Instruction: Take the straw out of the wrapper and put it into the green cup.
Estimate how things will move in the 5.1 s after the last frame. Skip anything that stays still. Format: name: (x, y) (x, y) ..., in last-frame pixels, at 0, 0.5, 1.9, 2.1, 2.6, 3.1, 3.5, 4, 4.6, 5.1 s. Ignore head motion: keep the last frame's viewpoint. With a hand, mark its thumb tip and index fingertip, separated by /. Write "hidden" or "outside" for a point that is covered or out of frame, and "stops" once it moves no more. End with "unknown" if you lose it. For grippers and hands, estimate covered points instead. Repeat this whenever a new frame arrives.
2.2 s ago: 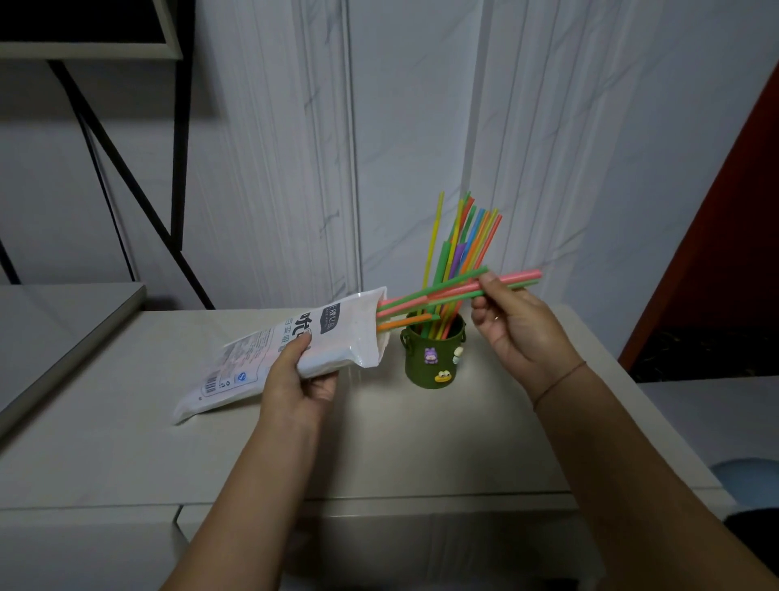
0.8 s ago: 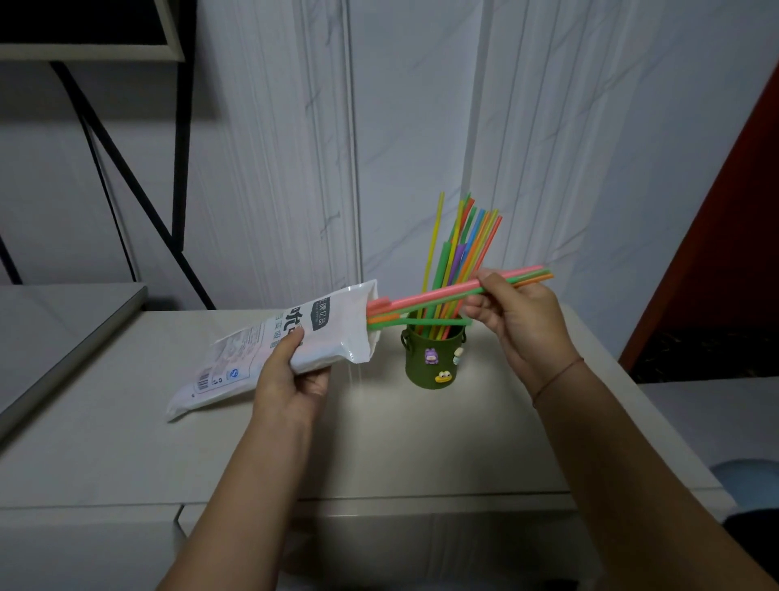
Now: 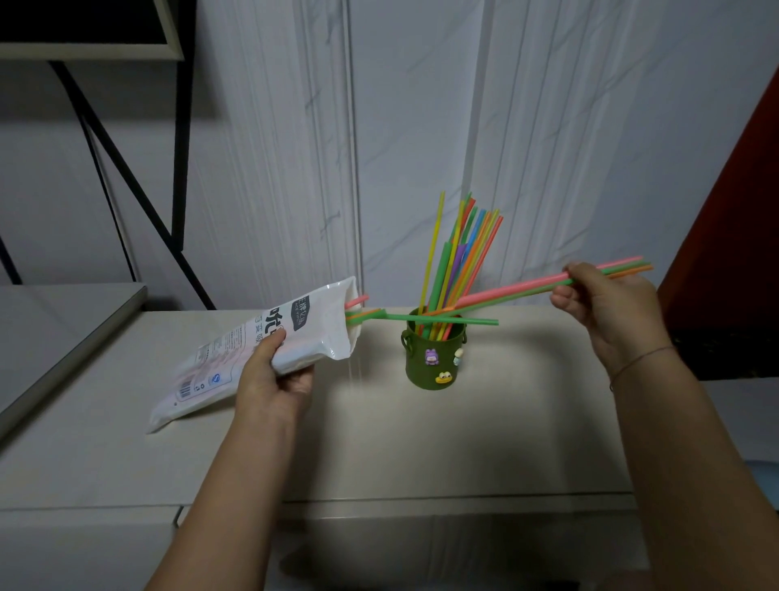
white plastic straw bag: (259, 349) (272, 348) (255, 329) (281, 321) (264, 303) (263, 344) (282, 345) (267, 348) (251, 352) (267, 347)
bunch of pink, green and orange straws: (536, 286) (492, 294) (505, 290) (505, 290) (505, 290) (505, 290) (505, 290) (505, 290) (505, 290) hidden
bunch of green, pink and orange straws: (402, 318) (410, 325) (421, 326) (434, 333) (433, 344) (416, 307) (441, 296) (479, 290) (545, 286) (510, 293)
bunch of pink straws: hidden hidden hidden hidden hidden hidden hidden hidden (377, 306) (400, 317)
left hand: (293, 326)/(281, 321) (308, 328)/(296, 324) (307, 316)/(283, 308) (338, 318)/(314, 304) (335, 311)/(296, 288) (302, 324)/(288, 318) (320, 328)/(308, 321) (306, 328)/(293, 322) (288, 327)/(277, 325) (304, 331)/(294, 325)
right hand: (570, 258)/(568, 269) (481, 286)/(480, 292) (488, 313)/(451, 314) (454, 315)/(416, 319) (421, 325)/(414, 327) (458, 291)/(457, 293) (444, 285)/(435, 291) (498, 270)/(494, 275) (553, 264)/(551, 273) (497, 285)/(494, 290)

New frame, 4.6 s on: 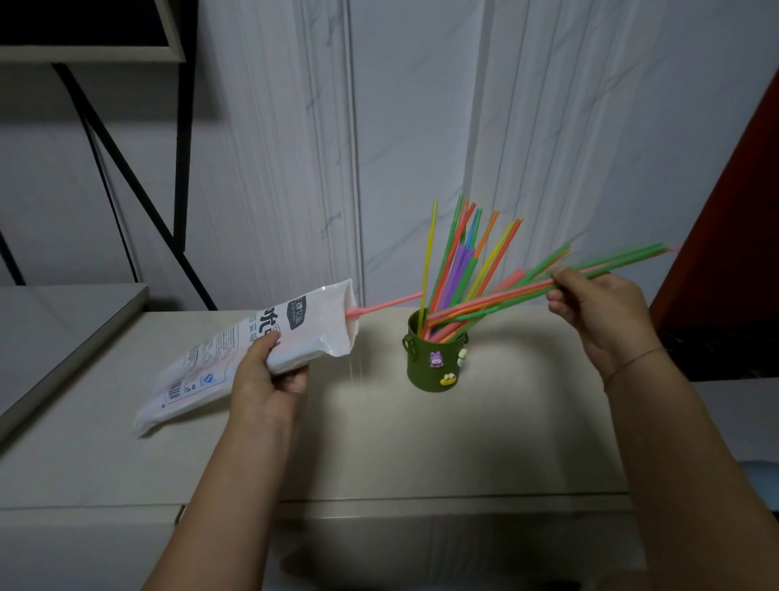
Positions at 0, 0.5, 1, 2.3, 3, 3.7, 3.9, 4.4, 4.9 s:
white plastic straw bag: (252, 352) (268, 348) (274, 348) (260, 294) (277, 320) (290, 343) (298, 342) (266, 346) (265, 347)
bunch of green, pink and orange straws: (545, 286) (510, 293) (483, 274) hidden hidden hidden hidden hidden hidden
bunch of pink straws: (377, 306) (400, 317) (404, 319) (431, 333) (419, 330) (448, 308) (459, 307) (521, 289) (529, 282)
left hand: (289, 328)/(278, 325) (305, 331)/(295, 326) (312, 332)/(301, 327) (325, 311)/(295, 286) (329, 319)/(310, 304) (331, 333)/(316, 326) (338, 333)/(324, 327) (307, 330)/(293, 324) (307, 329)/(293, 324)
right hand: (553, 264)/(551, 273) (497, 286)/(494, 291) (455, 294)/(455, 296) (438, 329)/(414, 336) (415, 323)/(403, 325) (433, 300)/(427, 299) (434, 301)/(423, 300) (545, 272)/(537, 274) (542, 265)/(531, 269)

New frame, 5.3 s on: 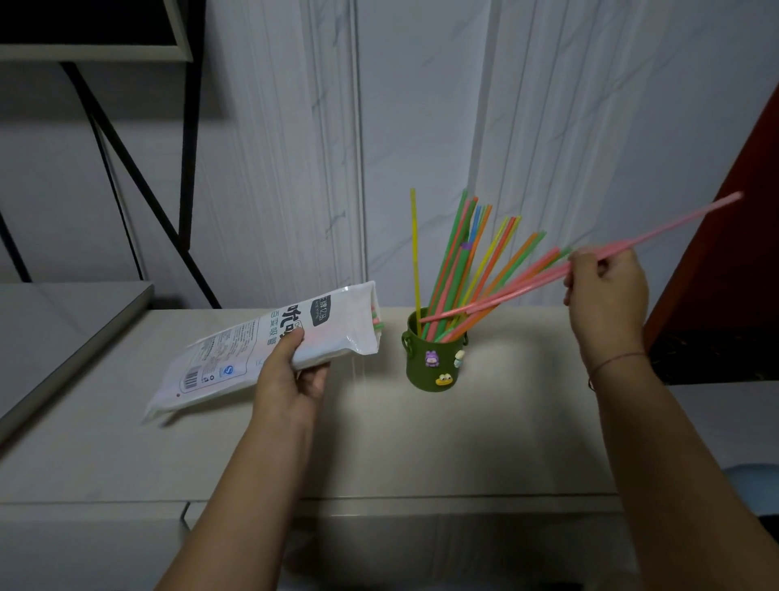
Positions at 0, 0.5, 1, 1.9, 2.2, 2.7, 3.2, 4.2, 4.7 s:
white plastic straw bag: (269, 345) (274, 347) (293, 344) (304, 320) (309, 333) (289, 363) (271, 384) (272, 393) (284, 369)
bunch of pink straws: (566, 268) (521, 279) (493, 300) (510, 289) (510, 289) hidden hidden hidden hidden
bunch of pink and green straws: hidden hidden hidden hidden (478, 386) (453, 379) (443, 363) (502, 345) (525, 284)
left hand: (311, 329)/(295, 324) (316, 330)/(303, 327) (335, 333)/(318, 331) (379, 330)/(352, 313) (395, 356)/(371, 337) (385, 366)/(376, 359) (358, 369)/(344, 362) (355, 373)/(343, 371) (351, 354)/(339, 350)
right hand: (584, 246)/(576, 258) (515, 266)/(511, 277) (460, 318)/(464, 320) (470, 347)/(434, 348) (458, 353)/(441, 352) (450, 364)/(439, 364) (476, 346)/(471, 345) (463, 340)/(456, 342) (499, 287)/(494, 293)

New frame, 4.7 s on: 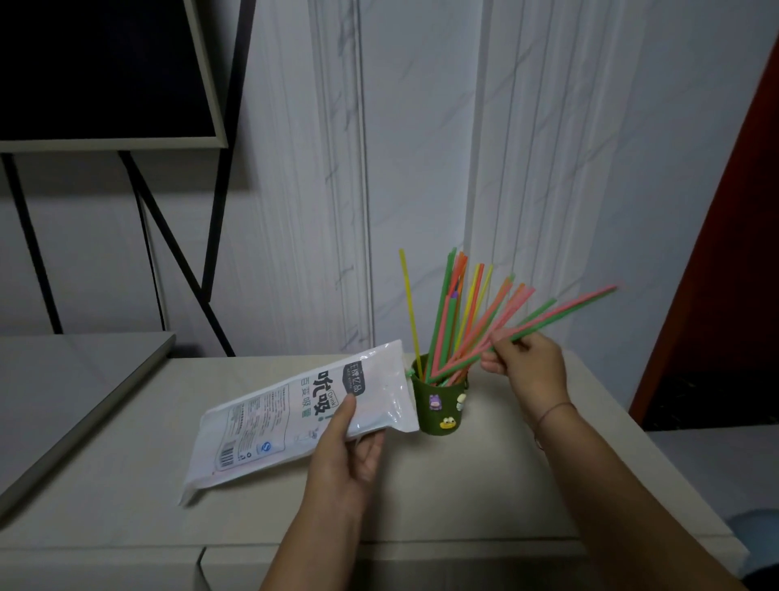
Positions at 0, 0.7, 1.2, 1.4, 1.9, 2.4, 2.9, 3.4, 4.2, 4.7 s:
white plastic straw bag: (299, 413) (318, 398) (306, 397) (303, 370) (297, 348) (293, 370) (288, 407) (290, 414) (293, 420) (276, 430)
bunch of pink and green straws: (517, 331) (480, 327) hidden hidden hidden hidden hidden hidden hidden hidden
bunch of yellow, pink and green straws: hidden hidden hidden hidden (456, 411) (446, 404) (441, 378) (461, 375) (504, 364) (554, 352)
left hand: (361, 398)/(349, 394) (382, 395)/(370, 388) (376, 394)/(362, 386) (388, 390)/(372, 375) (395, 397)/(378, 372) (376, 390)/(356, 373) (355, 401)/(339, 395) (350, 395)/(340, 394) (360, 401)/(346, 402) (342, 402)/(330, 406)
right hand: (494, 334)/(489, 340) (479, 346)/(482, 363) (470, 370)/(468, 380) (468, 376)/(440, 384) (456, 380)/(429, 376) (434, 383)/(428, 384) (470, 362)/(466, 364) (463, 358)/(464, 360) (479, 352)/(476, 355) (530, 338)/(531, 344)

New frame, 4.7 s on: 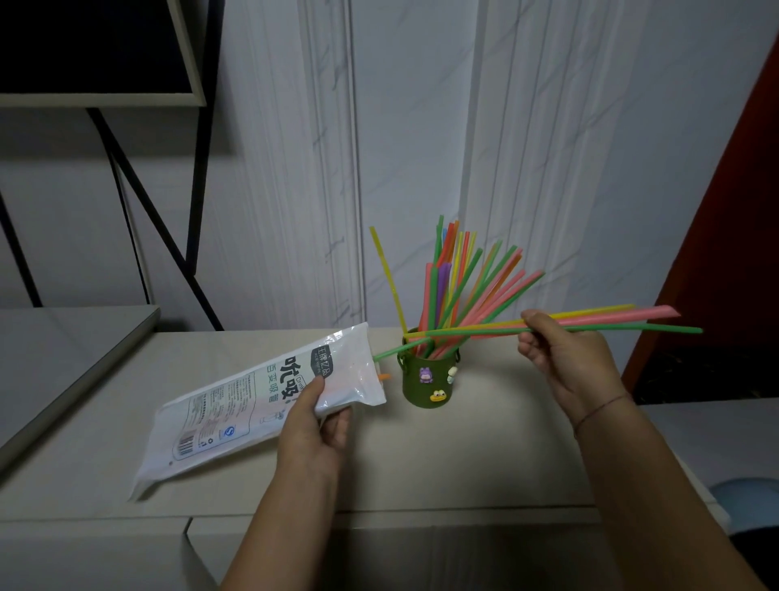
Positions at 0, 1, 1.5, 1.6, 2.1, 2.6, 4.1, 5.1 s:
white plastic straw bag: (262, 402) (267, 396) (275, 394) (277, 395) (268, 395) (262, 339) (274, 394) (282, 394)
bunch of yellow, pink and green straws: (548, 323) (477, 297) (466, 298) stops
bunch of yellow, orange and green straws: (392, 355) (393, 347) (401, 351) (403, 352) (413, 365) (435, 392) (431, 353) (455, 347)
left hand: (330, 375)/(318, 378) (330, 372)/(319, 374) (339, 373)/(327, 376) (340, 374)/(328, 377) (340, 380)/(325, 379) (366, 371)/(340, 351) (345, 383)/(329, 382) (348, 379)/(334, 380)
right hand: (523, 309)/(524, 316) (454, 309)/(461, 308) (450, 321)/(454, 330) (449, 327)/(453, 335) (451, 343)/(448, 360) (437, 364)/(404, 368) (426, 343)/(424, 340) (421, 346)/(419, 347)

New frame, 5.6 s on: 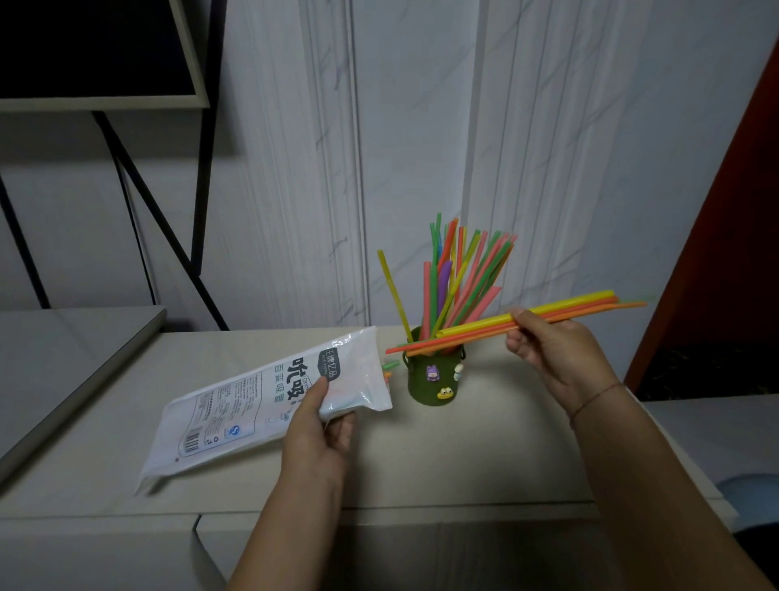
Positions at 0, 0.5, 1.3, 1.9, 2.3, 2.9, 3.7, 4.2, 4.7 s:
white plastic straw bag: (269, 401) (274, 399) (285, 395) (290, 393) (284, 394) (252, 335) (254, 388) (280, 394) (282, 395)
bunch of yellow, orange and green straws: (517, 322) (548, 315) (491, 308) (483, 308) (472, 318) stops
bunch of orange and green straws: (389, 368) (393, 368) (403, 371) (408, 370) (405, 372) (405, 377) (406, 385) (448, 357) (474, 345)
left hand: (335, 376)/(324, 378) (338, 376)/(327, 379) (347, 376)/(335, 380) (351, 375)/(339, 378) (346, 377)/(335, 381) (363, 370)/(343, 358) (322, 369)/(314, 372) (345, 381)/(332, 381) (346, 381)/(331, 381)
right hand: (512, 306)/(511, 315) (531, 302)/(531, 313) (447, 329)/(449, 342) (463, 316)/(464, 325) (443, 346)/(453, 343) (421, 372)/(392, 384) (411, 377)/(410, 375) (407, 357)/(407, 352) (436, 343)/(433, 343)

